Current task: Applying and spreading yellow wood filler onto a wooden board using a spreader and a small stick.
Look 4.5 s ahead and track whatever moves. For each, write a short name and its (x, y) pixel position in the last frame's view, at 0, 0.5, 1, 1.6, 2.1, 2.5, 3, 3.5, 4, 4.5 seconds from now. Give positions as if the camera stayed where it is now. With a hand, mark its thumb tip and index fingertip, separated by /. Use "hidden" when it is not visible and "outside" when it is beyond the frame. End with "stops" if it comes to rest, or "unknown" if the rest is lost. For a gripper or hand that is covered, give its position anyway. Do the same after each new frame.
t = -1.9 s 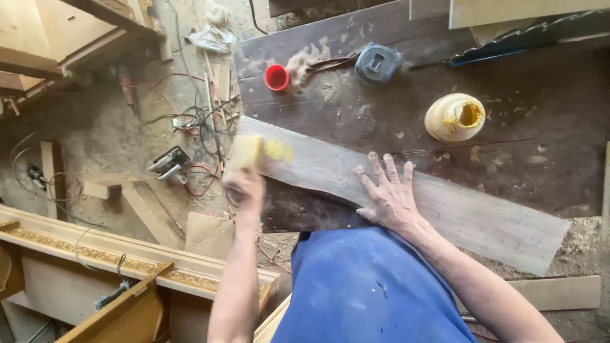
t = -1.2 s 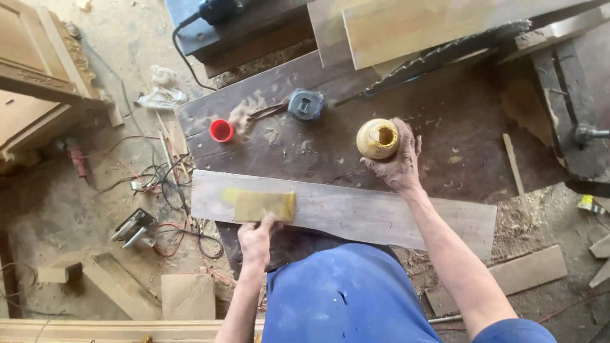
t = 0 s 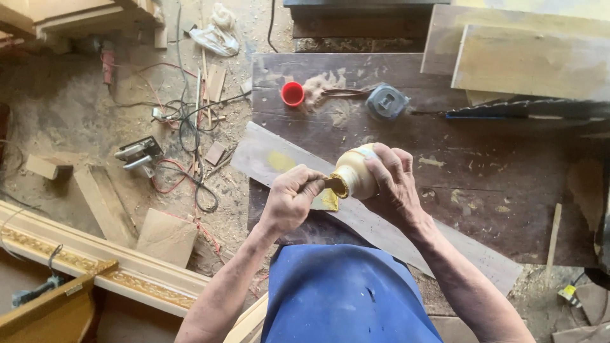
flat pale yellow spreader: (321, 199) (321, 199) (321, 199) (321, 199) (321, 199) (330, 220) (314, 208) (301, 189) (290, 173) (274, 182)
jar of yellow wood filler: (359, 173) (352, 162) (379, 151) (393, 149) stops
small flat wooden stick: (329, 182) (310, 175) (267, 177) (264, 182) (305, 165) (350, 153) (410, 138) stops
left hand: (323, 178)/(326, 182) (289, 179)/(294, 180) (245, 189)/(247, 186) (250, 201)/(255, 196) (283, 183)/(291, 173) (399, 149)/(401, 148) (324, 221)/(320, 208) (295, 203)/(298, 187) (292, 187)/(295, 180) (265, 194)/(267, 184)
right hand: (355, 182)/(366, 159) (355, 179)/(358, 145) (368, 170)/(392, 133) (321, 222)/(320, 199) (320, 223)/(315, 209) (332, 227)/(327, 210) (317, 221)/(319, 209) (398, 237)/(414, 214) (397, 243)/(417, 216) (395, 241)/(416, 214)

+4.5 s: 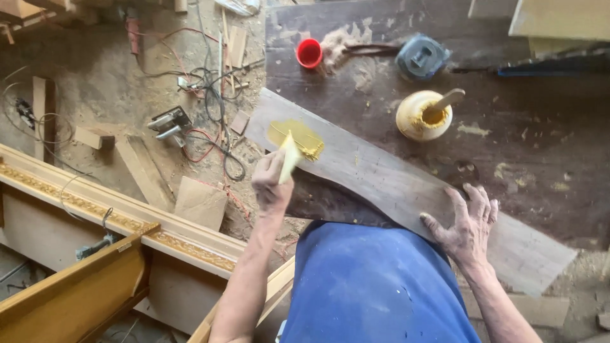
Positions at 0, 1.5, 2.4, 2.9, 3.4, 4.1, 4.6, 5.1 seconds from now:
long pale wooden board: (408, 189) (408, 192) (346, 169) (342, 166) (340, 167) (339, 164) (342, 168) (345, 170)
flat pale yellow spreader: (289, 155) (253, 144) (308, 146) (318, 148) (256, 132) (258, 106) (308, 138) (296, 143)
left hand: (282, 166)/(284, 156) (260, 160)/(259, 152) (309, 160)/(313, 153) (323, 167)/(322, 156) (250, 140)/(262, 131) (267, 113)/(253, 98) (300, 148)/(297, 132) (291, 148)/(293, 143)
right hand: (422, 219)/(448, 190) (536, 245)/(598, 249) (450, 233)/(506, 222) (447, 232)/(503, 222) (451, 234)/(501, 225) (451, 235)/(502, 226) stops

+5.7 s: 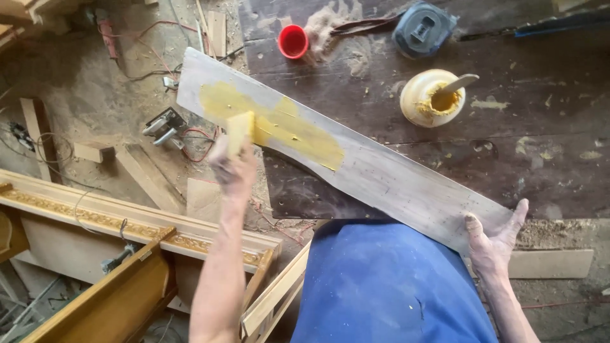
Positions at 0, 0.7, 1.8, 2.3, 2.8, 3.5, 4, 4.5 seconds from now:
long pale wooden board: (343, 157) (349, 160) (353, 161) (352, 160) (352, 158) (357, 162) (351, 162) (349, 160)
flat pale yellow spreader: (240, 132) (367, 185) (370, 184) (362, 171) (354, 202) (395, 212) (394, 200) (280, 130)
left hand: (243, 133)/(239, 141) (353, 194)/(358, 179) (361, 200)/(364, 188) (357, 179)/(360, 179) (351, 196)/(356, 191) (389, 212)/(397, 209) (386, 199)/(388, 195) (276, 150)/(282, 153)

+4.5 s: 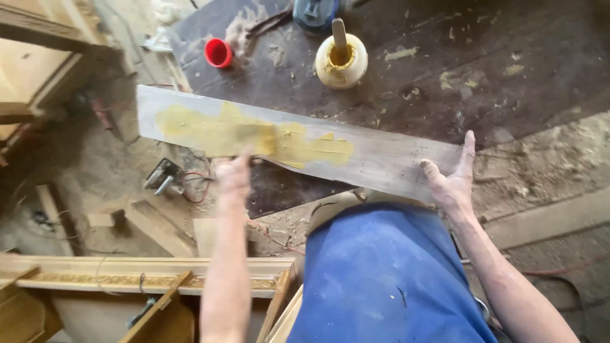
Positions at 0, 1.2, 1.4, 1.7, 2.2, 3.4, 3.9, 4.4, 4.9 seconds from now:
long pale wooden board: (297, 143) (306, 147) (310, 145) (311, 145) (316, 144) (289, 139) (278, 138) (264, 129) (262, 132)
flat pale yellow spreader: (240, 139) (357, 201) (371, 193) (359, 196) (312, 165) (293, 180) (353, 162) (386, 189) (341, 167)
left hand: (241, 158)/(248, 160) (347, 201)/(351, 194) (360, 203)/(361, 188) (355, 211)/(348, 191) (321, 167)/(308, 156) (309, 194)/(301, 183) (364, 172)/(361, 172) (375, 196)/(377, 178) (349, 180)/(348, 166)
right hand: (421, 159)/(473, 129) (425, 159)/(471, 129) (426, 160)/(472, 128) (429, 160)/(478, 127) (429, 157)/(475, 125) (417, 167)/(451, 138) (416, 175)/(418, 177) (399, 174)/(400, 174) (402, 177)/(402, 177)

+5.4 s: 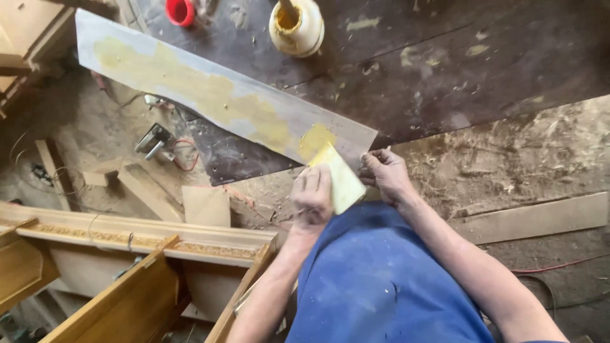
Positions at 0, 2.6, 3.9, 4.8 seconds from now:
long pale wooden board: (223, 100) (234, 96) (234, 100) (238, 93)
flat pale yellow spreader: (336, 177) (134, 61) (186, 93) (162, 59)
left hand: (327, 179)/(325, 165) (152, 77)/(147, 72) (181, 85)/(173, 75) (168, 77)/(166, 74)
right hand: (365, 155)/(367, 157) (372, 123)/(382, 120) (367, 124)/(376, 124) (370, 122)/(383, 119)

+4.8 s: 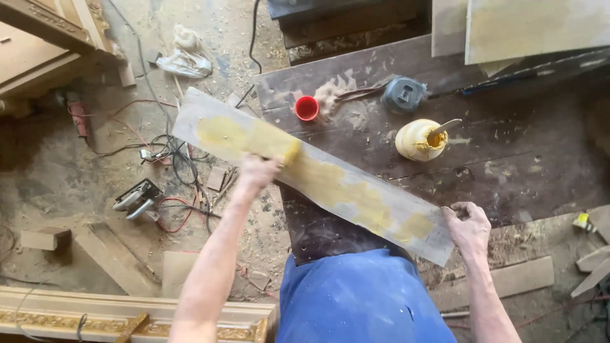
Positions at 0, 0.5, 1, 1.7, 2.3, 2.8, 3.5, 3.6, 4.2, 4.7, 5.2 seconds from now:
long pale wooden board: (313, 174) (319, 174) (327, 181) stops
flat pale yellow spreader: (272, 145) (282, 154) (325, 153) (417, 135) (441, 162) (419, 166) (385, 122) (393, 126) (394, 114) (403, 112) (393, 111)
small flat wooden stick: (445, 128) (445, 128) (445, 128) (452, 158) hidden hidden (463, 169) stops
left hand: (274, 161)/(272, 158) (252, 161)/(252, 155) (337, 169)/(335, 170) (419, 146)/(417, 135) (427, 166)/(445, 152) (396, 175)/(415, 160) (393, 136)/(386, 140) (401, 141)/(396, 141) (397, 132)/(391, 135) (405, 125)/(401, 128) (396, 125)/(390, 130)
right hand: (445, 212)/(454, 209) (445, 209)/(454, 207) (453, 169)/(474, 160) (460, 172)/(453, 166) (458, 179)/(457, 167) (454, 170)/(451, 164) (473, 178)/(465, 176) (476, 176)/(466, 175) (481, 177)/(478, 179) (481, 178)/(485, 183) (478, 174)/(483, 183)

